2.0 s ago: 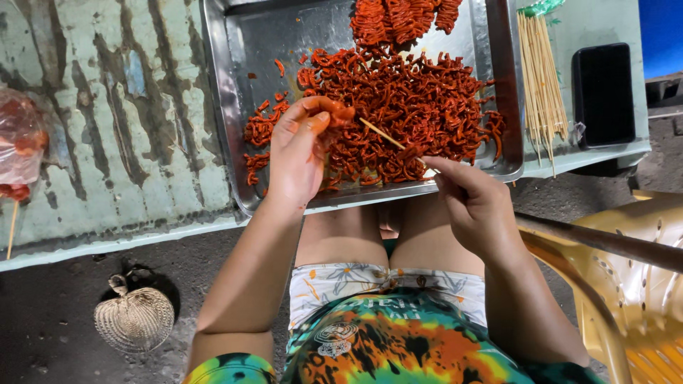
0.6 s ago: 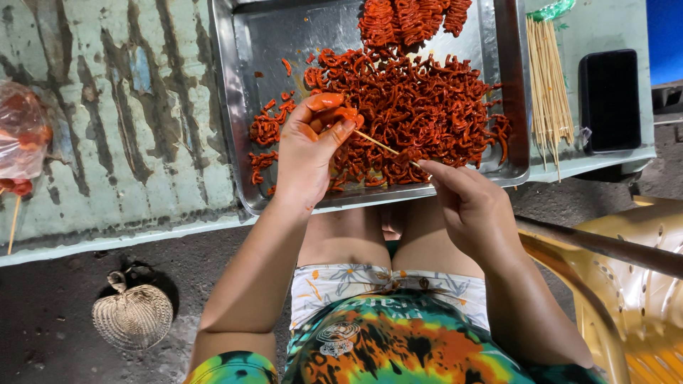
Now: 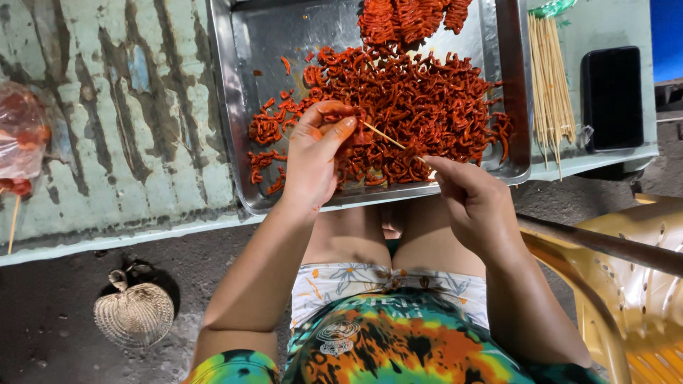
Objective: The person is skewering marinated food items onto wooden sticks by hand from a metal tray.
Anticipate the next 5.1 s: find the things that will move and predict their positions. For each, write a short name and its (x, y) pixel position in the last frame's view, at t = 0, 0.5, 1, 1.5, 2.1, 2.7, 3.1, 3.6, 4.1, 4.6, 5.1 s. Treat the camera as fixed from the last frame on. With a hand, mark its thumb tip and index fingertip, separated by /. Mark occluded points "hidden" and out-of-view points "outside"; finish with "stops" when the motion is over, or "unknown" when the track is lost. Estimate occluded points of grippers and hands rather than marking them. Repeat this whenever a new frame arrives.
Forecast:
red marinated food strip: (359, 126) (361, 127) (360, 124) (364, 124) (373, 134) (349, 122) (360, 129) (364, 128) (366, 130) (372, 130) (365, 132)
left hand: (349, 121)/(349, 109) (351, 125)/(354, 115) (349, 121)/(352, 111) (353, 125)/(353, 111) (367, 136)/(372, 121) (325, 110)/(322, 95) (349, 121)/(342, 102) (350, 121)/(348, 108) (355, 130)/(354, 118) (363, 135)/(367, 127) (327, 124)/(323, 108)

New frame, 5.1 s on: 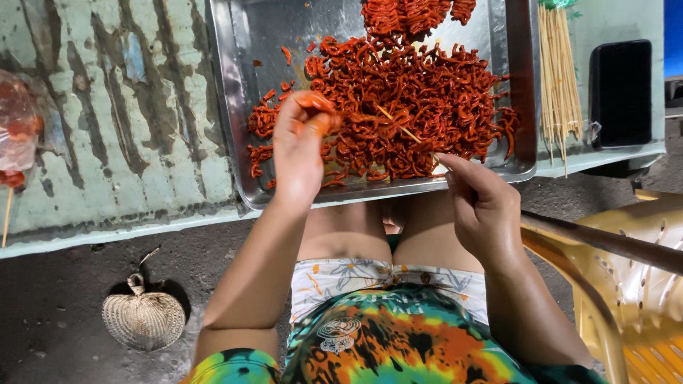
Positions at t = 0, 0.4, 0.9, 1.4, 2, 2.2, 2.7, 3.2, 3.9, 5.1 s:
wooden skewer: (409, 133) (395, 143) (395, 145) (398, 140) (398, 141) (402, 137) (397, 143) (397, 142) (397, 141) (390, 136)
red marinated food strip: (371, 126) (362, 129) (367, 128) (374, 128) (381, 129) (383, 125) (375, 129) (375, 129) (380, 126) (389, 134)
left hand: (332, 116)/(328, 100) (342, 111)/(331, 91) (352, 115)/(342, 96) (346, 117)/(347, 105) (369, 132)/(370, 118) (345, 131)/(349, 115) (346, 113)/(337, 96) (353, 118)/(349, 104) (363, 123)/(367, 112) (396, 143)/(389, 118)
right hand: (449, 175)/(444, 157) (439, 180)/(431, 161) (437, 181)/(429, 162) (439, 178)/(431, 157) (436, 177)/(430, 159) (443, 176)/(436, 157) (438, 180)/(431, 163) (438, 177)/(431, 160) (437, 180)/(428, 159) (423, 172)/(418, 155)

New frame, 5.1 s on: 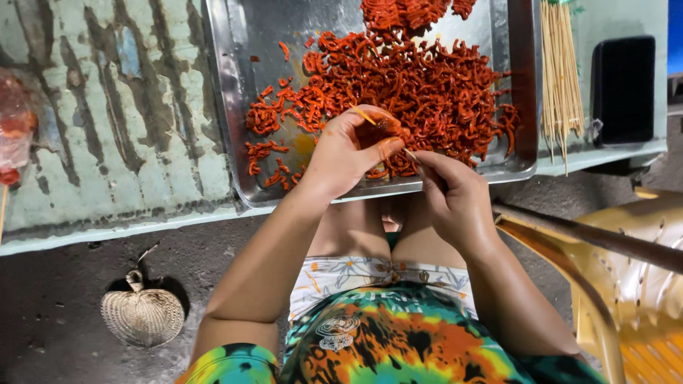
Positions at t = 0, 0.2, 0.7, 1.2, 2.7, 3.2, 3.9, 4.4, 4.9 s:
wooden skewer: (390, 134) (386, 133) (418, 126) (420, 141) (395, 148) (399, 145) (394, 147) (395, 145) (395, 126)
red marinated food strip: hidden hidden hidden (357, 132) (356, 119) (367, 125) (384, 135) (388, 137) hidden
left hand: (396, 141)/(389, 116) (392, 142)/(384, 108) (378, 170)/(376, 169) (356, 140)/(355, 134) (356, 124)/(350, 105) (354, 123)/(354, 113) (381, 141)/(381, 129) (394, 145)/(384, 125) (330, 154)/(334, 141)
right hand: (423, 171)/(418, 154) (419, 166)/(414, 151) (446, 166)/(443, 152) (452, 178)/(449, 164) (436, 182)/(431, 166) (439, 179)/(434, 162) (437, 183)/(432, 167) (429, 176)/(424, 164) (426, 164)/(420, 151)

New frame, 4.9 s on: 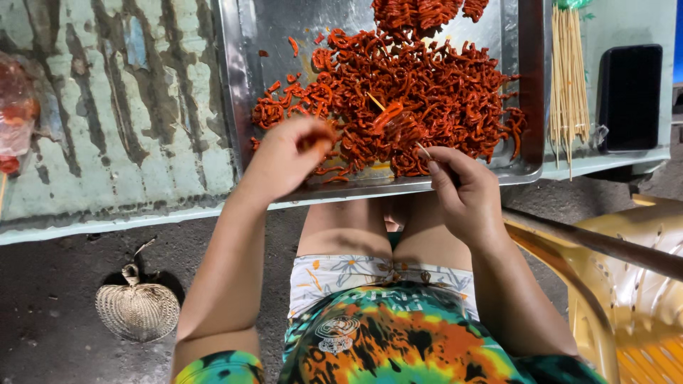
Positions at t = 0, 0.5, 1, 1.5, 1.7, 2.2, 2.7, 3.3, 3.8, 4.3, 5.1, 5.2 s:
wooden skewer: (399, 125) (407, 131) (387, 144) (385, 149) (384, 149) (385, 150) (402, 141) (389, 153) (387, 154) (386, 154) (379, 145) (380, 146)
red marinated food strip: hidden (341, 167) (347, 136) (351, 131) (351, 130) (367, 139) hidden hidden hidden hidden hidden hidden
red marinated food strip: hidden hidden hidden hidden hidden hidden (347, 163) (353, 136) (357, 136) (370, 142) hidden hidden
left hand: (333, 152)/(337, 138) (330, 173)/(332, 163) (338, 133)/(337, 124) (339, 130)/(342, 121) (339, 130)/(342, 121) (364, 143)/(368, 135) (350, 169)/(344, 157) (344, 136)/(348, 126) (345, 135)/(348, 124) (362, 140)/(364, 130) (379, 144)/(377, 128) (382, 144)/(380, 128)
right hand: (430, 164)/(424, 151) (436, 170)/(430, 159) (428, 180)/(423, 167) (426, 184)/(422, 168) (426, 184)/(421, 168) (428, 186)/(423, 168) (439, 177)/(435, 163) (433, 188)/(428, 173) (432, 188)/(425, 173) (427, 186)/(423, 171) (396, 181)/(382, 176) (396, 181)/(384, 176)

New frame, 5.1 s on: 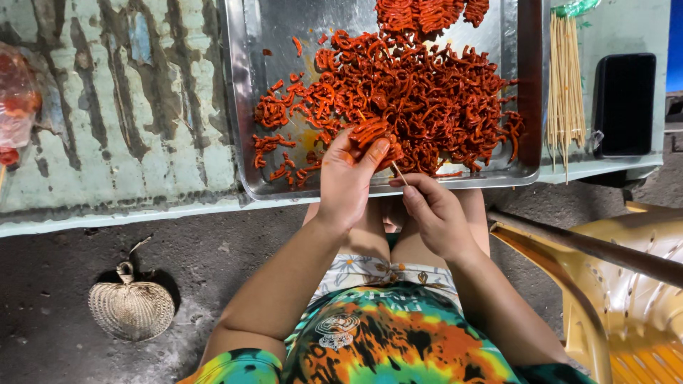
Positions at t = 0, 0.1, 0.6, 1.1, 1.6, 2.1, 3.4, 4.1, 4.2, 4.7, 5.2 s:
wooden skewer: (382, 146) (383, 147) (386, 145) (387, 147) (387, 145) (386, 148) (420, 134) (407, 140) (407, 141) (406, 143) (399, 144)
red marinated food strip: hidden hidden hidden hidden hidden hidden hidden hidden hidden (321, 118) (333, 125)
left hand: (383, 145)/(380, 129) (386, 145)/(383, 129) (394, 153)/(389, 136) (367, 123)/(368, 112) (382, 136)/(385, 133) (387, 142)/(386, 130) (321, 113)/(321, 102) (324, 127)/(322, 119) (331, 130)/(325, 120) (317, 115)/(322, 112) (327, 114)/(334, 110)
right hand: (398, 182)/(385, 177) (399, 182)/(386, 177) (401, 183)/(392, 178) (399, 178)/(390, 172) (402, 180)/(395, 174) (401, 182)/(394, 177) (437, 175)/(432, 166) (432, 177)/(426, 170) (431, 178)/(426, 171) (429, 177)/(423, 169) (426, 180)/(420, 173)

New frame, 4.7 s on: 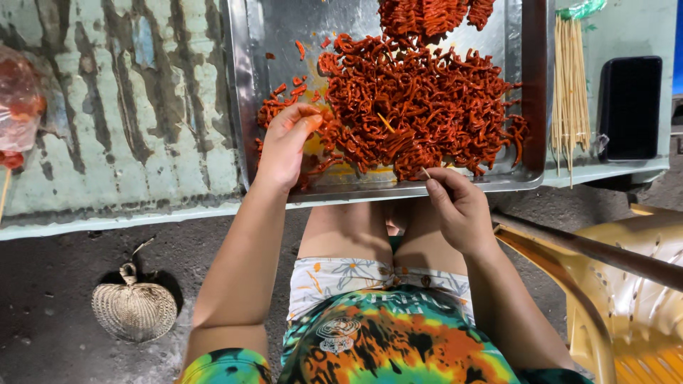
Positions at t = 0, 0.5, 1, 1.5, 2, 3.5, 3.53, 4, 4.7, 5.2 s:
wooden skewer: (404, 146) (398, 147) (389, 151) (382, 155) (386, 152) (482, 120) (493, 118) (492, 123) (472, 124) (452, 124)
red marinated food strip: (320, 122) (332, 129) (331, 127) (344, 132) (349, 138) hidden hidden hidden hidden hidden
handful of red marinated food strips: hidden hidden hidden hidden hidden (427, 93) (427, 93) (422, 131) (399, 92) (368, 113)
left hand: (316, 118)/(321, 115) (326, 117)/(333, 113) (331, 121)/(333, 113) (335, 125)/(331, 108) (339, 128)/(343, 121) (439, 112)/(434, 77) (449, 107)/(446, 73) (400, 145)/(414, 122) (373, 134)/(406, 65) (338, 138)/(341, 121)
right hand: (427, 180)/(422, 171) (424, 183)/(418, 176) (423, 185)/(419, 171) (425, 189)/(419, 173) (424, 187)/(420, 172) (493, 161)/(491, 149) (505, 160)/(504, 148) (504, 165)/(501, 153) (481, 160)/(477, 149) (469, 170)/(466, 159)

